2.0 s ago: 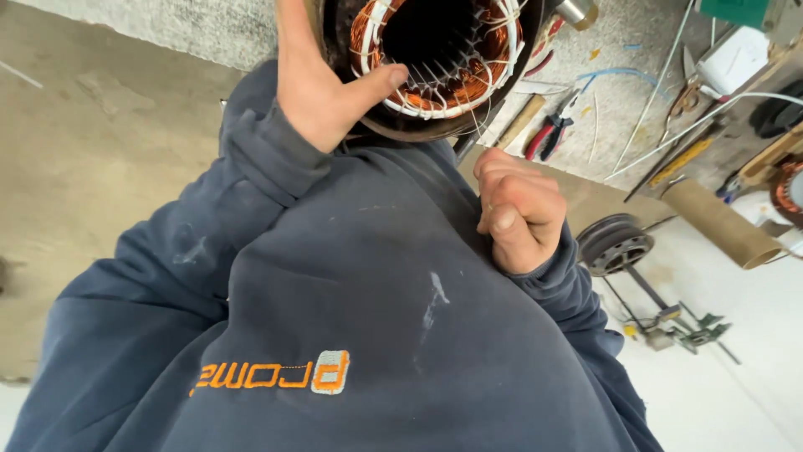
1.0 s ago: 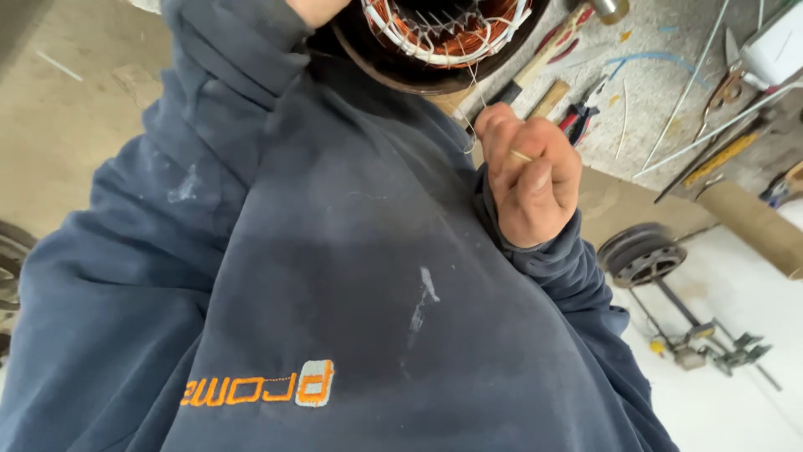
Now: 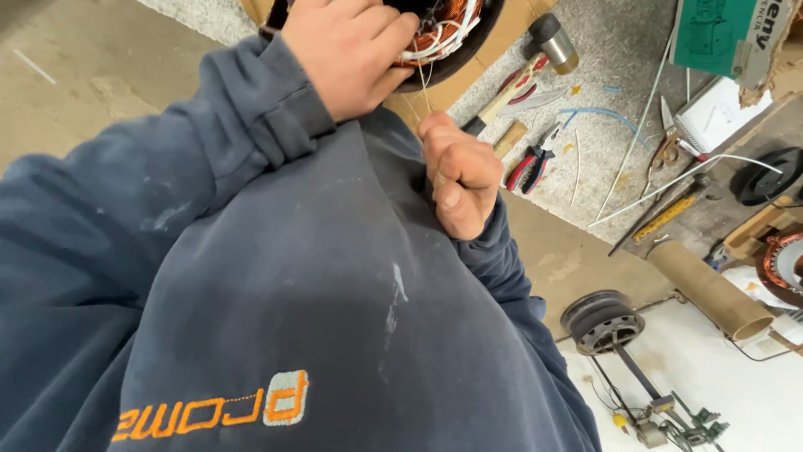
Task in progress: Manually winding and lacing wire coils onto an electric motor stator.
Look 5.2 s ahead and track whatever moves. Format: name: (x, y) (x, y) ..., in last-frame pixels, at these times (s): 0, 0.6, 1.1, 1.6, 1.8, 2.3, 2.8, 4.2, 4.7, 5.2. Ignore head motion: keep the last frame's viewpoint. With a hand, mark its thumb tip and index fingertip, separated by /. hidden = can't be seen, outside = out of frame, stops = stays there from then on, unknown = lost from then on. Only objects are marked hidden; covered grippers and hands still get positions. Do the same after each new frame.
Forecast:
white lacing cord: (425, 90) (423, 86) (427, 92) (435, 93) (434, 93) (421, 91) (431, 125) (401, 83) (399, 113) (383, 99)
left hand: (400, 72)/(401, 32) (409, 56)/(407, 31) (425, 44)/(407, 28) (410, 71)/(380, 41) (413, 63)/(387, 36) (387, 69)/(395, 43) (389, 68)/(400, 39) (376, 74)/(395, 45) (375, 78)/(395, 49) (370, 79)/(392, 56)
right hand: (445, 193)/(453, 187) (431, 186)/(449, 177) (427, 175)/(446, 171) (436, 180)/(446, 185) (430, 176)/(446, 184) (430, 186)/(443, 190) (480, 169)/(468, 156) (418, 94)/(438, 71) (429, 130)/(440, 134) (382, 112)/(399, 113)

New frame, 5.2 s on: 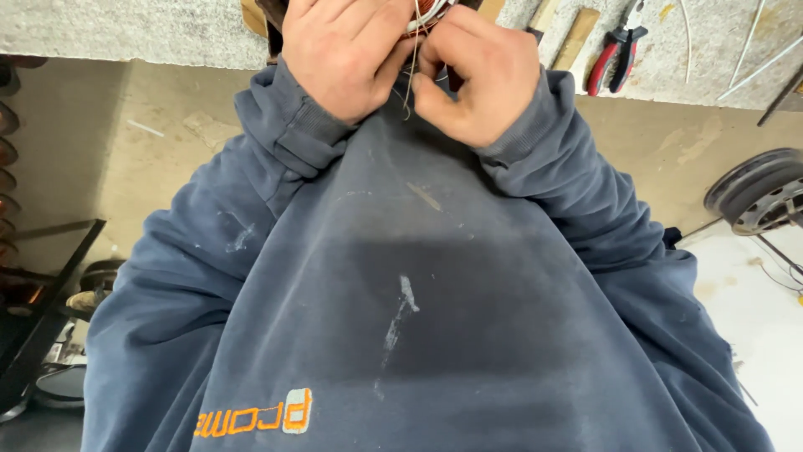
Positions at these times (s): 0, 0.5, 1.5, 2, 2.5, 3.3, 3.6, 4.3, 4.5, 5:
white lacing cord: (413, 60) (416, 58) (447, 139) hidden hidden outside outside outside (390, 2) outside
left hand: (394, 42)/(405, 6) (392, 50)/(403, 8) (386, 4)/outside outside outside (410, 5)/outside (407, 11)/outside outside outside (417, 16)/outside
right hand: (418, 76)/(435, 70) (423, 65)/(441, 59) outside/(570, 371) unknown

